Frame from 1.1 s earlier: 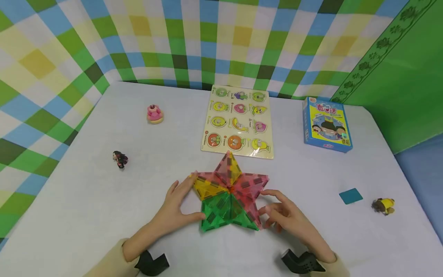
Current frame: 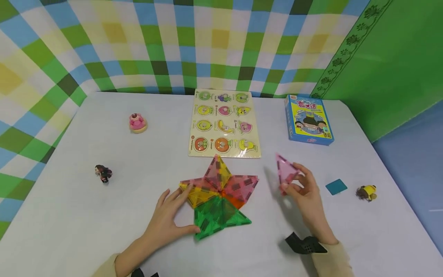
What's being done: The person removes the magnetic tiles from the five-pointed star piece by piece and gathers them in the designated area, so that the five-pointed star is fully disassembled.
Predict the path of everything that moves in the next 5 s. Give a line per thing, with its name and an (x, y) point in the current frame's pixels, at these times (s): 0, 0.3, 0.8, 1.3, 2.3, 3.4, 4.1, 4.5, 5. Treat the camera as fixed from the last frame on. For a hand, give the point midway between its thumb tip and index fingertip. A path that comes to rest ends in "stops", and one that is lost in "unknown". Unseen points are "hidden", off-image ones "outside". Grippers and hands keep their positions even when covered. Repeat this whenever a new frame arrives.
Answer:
pink triangular magnetic tile: (286, 172) (300, 173) stops
green triangular magnetic tile: (233, 214) (233, 214) (233, 214) (232, 217) (277, 171) stops
orange triangular magnetic tile: (234, 202) (234, 202) (234, 202) (234, 202) (234, 202) (267, 173) (251, 176) (243, 176) (243, 176)
right hand: (290, 174) (309, 172) (276, 184) (243, 226) (273, 180) (279, 172) (259, 180) (223, 206) (217, 213)

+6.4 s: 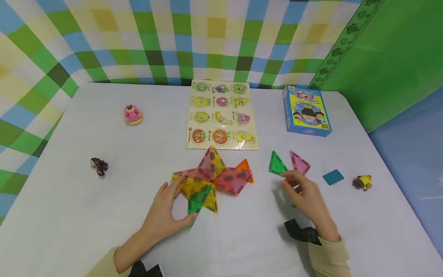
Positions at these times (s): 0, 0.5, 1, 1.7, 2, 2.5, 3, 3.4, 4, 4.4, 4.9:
green triangular magnetic tile: (282, 202) (309, 200) stops
green triangular magnetic tile: (197, 201) (202, 206) (211, 212) (267, 195) (269, 195) (272, 195) stops
yellow equilateral magnetic tile: (211, 201) (211, 201) (211, 201) (211, 201) (211, 201) (211, 201) (205, 212) (251, 212) (258, 209) (262, 207) (262, 207)
yellow right-triangle magnetic tile: (191, 187) (191, 187) (191, 187) (191, 187) (191, 187) (191, 187) (191, 187) (191, 187) (191, 187) (178, 196) (161, 172)
left hand: (193, 195) (193, 193) (188, 193) (186, 193) (186, 193) (186, 193) (185, 196) (183, 192) (190, 197) (188, 197) (170, 177)
right hand: (282, 182) (208, 212) (222, 213) (262, 188) (254, 186) (247, 185) (217, 216) (259, 213) (224, 196) (213, 202) (215, 202)

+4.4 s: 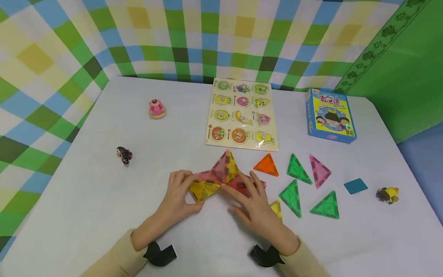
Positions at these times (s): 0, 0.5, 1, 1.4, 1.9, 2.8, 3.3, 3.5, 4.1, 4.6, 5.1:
yellow right-triangle magnetic tile: (201, 190) (184, 166) (198, 157) stops
pink triangular magnetic tile: (208, 176) (208, 176) (208, 176) (209, 178) (209, 182) (176, 172) stops
yellow equilateral magnetic tile: hidden (213, 192) (213, 192) (213, 192) (213, 192) (213, 192) (217, 185) (216, 185) (186, 152) (165, 147) (164, 148)
left hand: (205, 192) (189, 172) (200, 164) (201, 180) (198, 184) (187, 176) (218, 190) (217, 192) (179, 157) (162, 147) (226, 172)

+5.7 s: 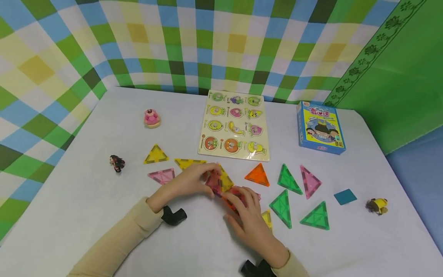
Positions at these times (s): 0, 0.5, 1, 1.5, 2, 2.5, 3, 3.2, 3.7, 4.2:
pink triangular magnetic tile: (214, 182) (213, 185) (172, 189) (144, 202) (139, 200) stops
yellow right-triangle magnetic tile: (226, 180) (226, 180) (226, 180) (226, 180) (225, 182) (224, 170) (226, 173) stops
purple triangular magnetic tile: hidden hidden (215, 193) (215, 193) (215, 193) (215, 193) (215, 195) (210, 201) (197, 201) (184, 196)
left hand: (221, 186) (221, 189) (181, 192) (161, 191) (231, 187) (231, 172) (222, 196) (214, 210) (206, 208) (226, 200)

